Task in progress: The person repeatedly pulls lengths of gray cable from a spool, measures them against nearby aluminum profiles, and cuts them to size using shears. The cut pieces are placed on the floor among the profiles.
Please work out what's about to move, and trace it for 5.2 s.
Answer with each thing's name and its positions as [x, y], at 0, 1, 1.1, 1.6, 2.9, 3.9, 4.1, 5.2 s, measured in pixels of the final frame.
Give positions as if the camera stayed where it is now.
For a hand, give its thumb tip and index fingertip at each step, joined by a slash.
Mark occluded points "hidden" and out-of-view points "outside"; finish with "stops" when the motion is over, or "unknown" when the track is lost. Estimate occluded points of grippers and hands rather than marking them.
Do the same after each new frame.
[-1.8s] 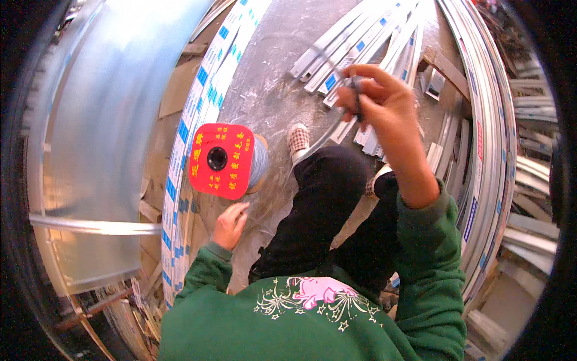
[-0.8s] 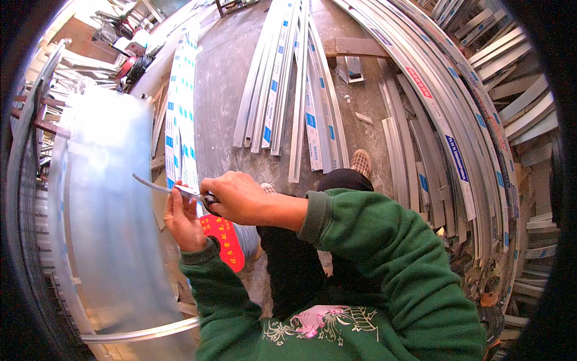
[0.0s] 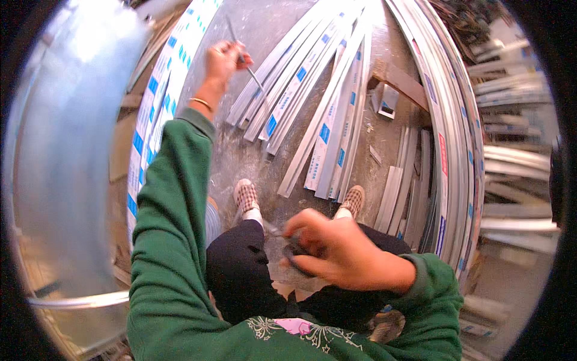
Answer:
black-handled scissors: [290, 244] [272, 173] [272, 169] [274, 151] [264, 146] [260, 144] [259, 145] [266, 146]
gray cable strip: [255, 79] [247, 163] [248, 164] [278, 168] stops
left hand: [240, 45]/[244, 47] [229, 143]/[231, 147] [233, 145]/[235, 148] [250, 148]/[251, 150] [254, 148]/[255, 151] [250, 146]/[251, 149] [250, 146]/[251, 149] [254, 141]/[255, 143]
right hand: [294, 263]/[293, 235] [265, 169]/[268, 171] [265, 165]/[269, 168] [269, 148]/[273, 152] [263, 141]/[262, 147] [258, 140]/[258, 146] [258, 140]/[258, 147] [264, 141]/[264, 147]

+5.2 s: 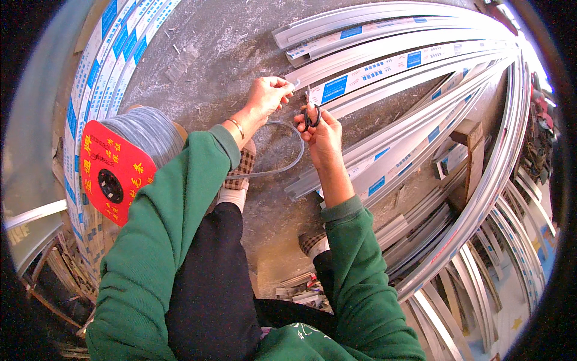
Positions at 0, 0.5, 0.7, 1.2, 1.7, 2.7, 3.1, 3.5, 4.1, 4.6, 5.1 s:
black-handled scissors: [309, 112] [308, 110] [307, 103] [362, 68] [319, 90] [335, 86] [307, 102] [308, 104] [336, 86] [314, 104] [379, 63]
gray cable strip: [302, 147] [302, 147] [303, 145] [303, 147] [301, 150] [314, 64] [293, 123] [293, 125] [296, 88] stops
long aluminum profile: [377, 51] [377, 51] [377, 51] [377, 51] [377, 51] [376, 43] [365, 53] [366, 53] [362, 52] stops
left hand: [293, 86]/[292, 89] [294, 82]/[289, 84] [296, 82]/[290, 83] [285, 88]/[280, 94] [279, 85]/[279, 92] [301, 84]/[292, 55] [284, 99]/[274, 71] stops
right hand: [312, 104]/[305, 110] [311, 103]/[303, 108] [312, 97]/[302, 102] [366, 59]/[359, 63] [325, 81]/[314, 91] [341, 78]/[329, 85] [315, 94]/[301, 101] [316, 96]/[304, 102] [342, 80]/[333, 85] [321, 95]/[310, 101] [384, 55]/[379, 62]

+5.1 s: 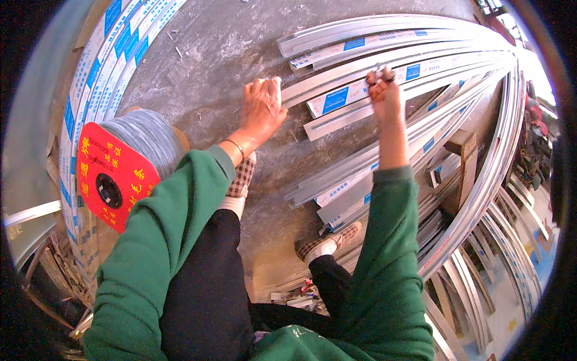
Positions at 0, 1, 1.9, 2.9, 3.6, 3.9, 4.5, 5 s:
black-handled scissors: [380, 75] [387, 77] [313, 115] [347, 99] [314, 110] [358, 89] [410, 68] [418, 64]
long aluminum profile: [365, 66] [381, 62] [367, 68] [364, 67] [378, 65] [387, 61] [390, 60] [391, 59]
right hand: [384, 68]/[379, 74] [390, 69]/[383, 74] [321, 107]/[307, 113] [354, 92]/[346, 96] [321, 104]/[312, 109] [363, 80]/[352, 87] [414, 69]/[410, 60] [423, 66]/[419, 56]

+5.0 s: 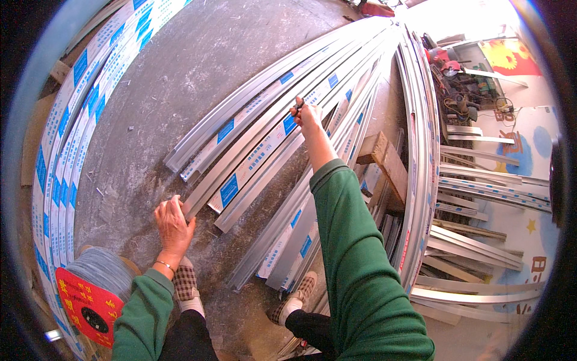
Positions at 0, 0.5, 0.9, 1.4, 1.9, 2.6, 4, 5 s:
black-handled scissors: [298, 106] [243, 180] [207, 232] [206, 226] [205, 220] [205, 217] [245, 205] [251, 206]
gray cable strip: [197, 205] [183, 221] [186, 216] [187, 215] [187, 212] [188, 246] [210, 241] [217, 229]
long aluminum profile: [261, 125] [250, 139] [250, 139] [250, 139] [250, 139] [250, 139] [250, 139] hidden
long aluminum profile with blue labels: [246, 110] [246, 110] [246, 110] [246, 110] [246, 110] [246, 110] [240, 118] [275, 103]
left hand: [192, 219]/[179, 196] [185, 226]/[172, 213] [184, 221]/[181, 222] [185, 220]/[183, 221] [183, 217]/[186, 221] [198, 209]/[197, 210] [213, 151]/[207, 141] [218, 167]/[208, 155]
right hand: [303, 106]/[296, 98] [243, 173]/[238, 181] [202, 232]/[208, 238] [201, 223]/[206, 230] [204, 216]/[201, 226] [199, 225]/[201, 210] [242, 204]/[245, 191] [245, 202]/[251, 192]

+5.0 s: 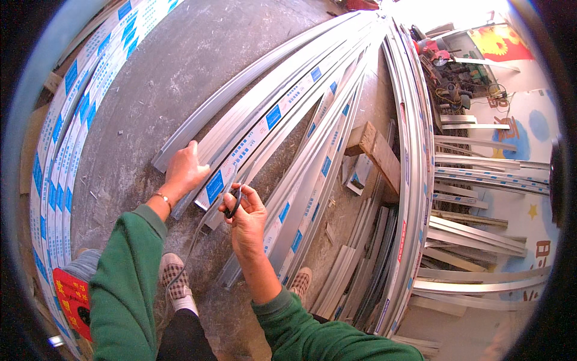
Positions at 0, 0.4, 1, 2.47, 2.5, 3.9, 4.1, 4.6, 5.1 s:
black-handled scissors: [234, 200] [232, 206] [232, 209] [196, 237] [196, 236] [184, 242] [182, 241] [218, 189] [194, 226]
gray cable strip: [201, 224] [196, 230] [197, 236] [194, 274] [195, 275] [191, 274] [192, 275] [167, 227] [162, 231]
long aluminum profile with blue labels: [257, 99] [247, 120] [246, 126] [223, 149] stops
left hand: [204, 165]/[193, 154] [191, 220]/[176, 209] [199, 205]/[188, 189] [160, 234]/[163, 232] [160, 233]/[163, 231] [164, 226]/[163, 226] [165, 225]/[162, 227] [157, 225]/[157, 230] [152, 229]/[152, 229]
right hand: [228, 196]/[234, 186] [225, 202]/[232, 191] [226, 203]/[233, 194] [189, 240]/[192, 230] [188, 238]/[192, 228] [183, 235]/[177, 241] [182, 233]/[174, 242] [221, 179]/[212, 186] [194, 216]/[188, 225]

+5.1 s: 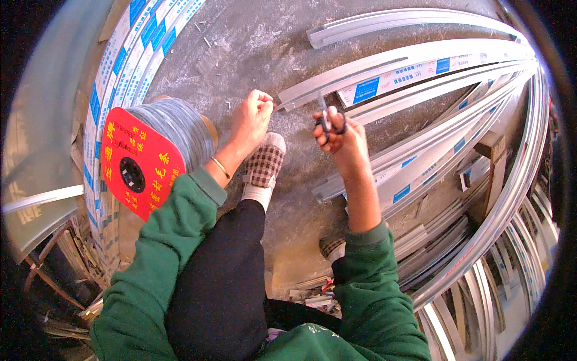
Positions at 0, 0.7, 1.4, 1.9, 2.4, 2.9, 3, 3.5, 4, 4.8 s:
black-handled scissors: [329, 118] [323, 118] [400, 85] [365, 107] [332, 113] [428, 74] [436, 68] [340, 114] [323, 118] [325, 118]
spool with red flange: [155, 153] [157, 162] [146, 167] [136, 137] stops
gray cable strip: [278, 107] [244, 155] [244, 155] [244, 155] [244, 155] [244, 155] [244, 155] [281, 132] [256, 150] [255, 143]
left hand: [270, 100]/[270, 100] [132, 183]/[131, 177] [143, 151]/[137, 145] [236, 107]/[243, 96] [313, 78]/[309, 77] [315, 80]/[313, 76] [316, 80]/[313, 77] [278, 103]/[273, 100] [243, 186]/[240, 180] [193, 217]/[194, 213]
right hand: [337, 108]/[320, 114] [330, 109]/[313, 114] [409, 77]/[394, 76] [376, 94]/[359, 97] [340, 104]/[324, 111] [431, 65]/[420, 65] [437, 60]/[426, 58] [348, 104]/[329, 109] [330, 108]/[312, 116] [332, 109]/[314, 116]

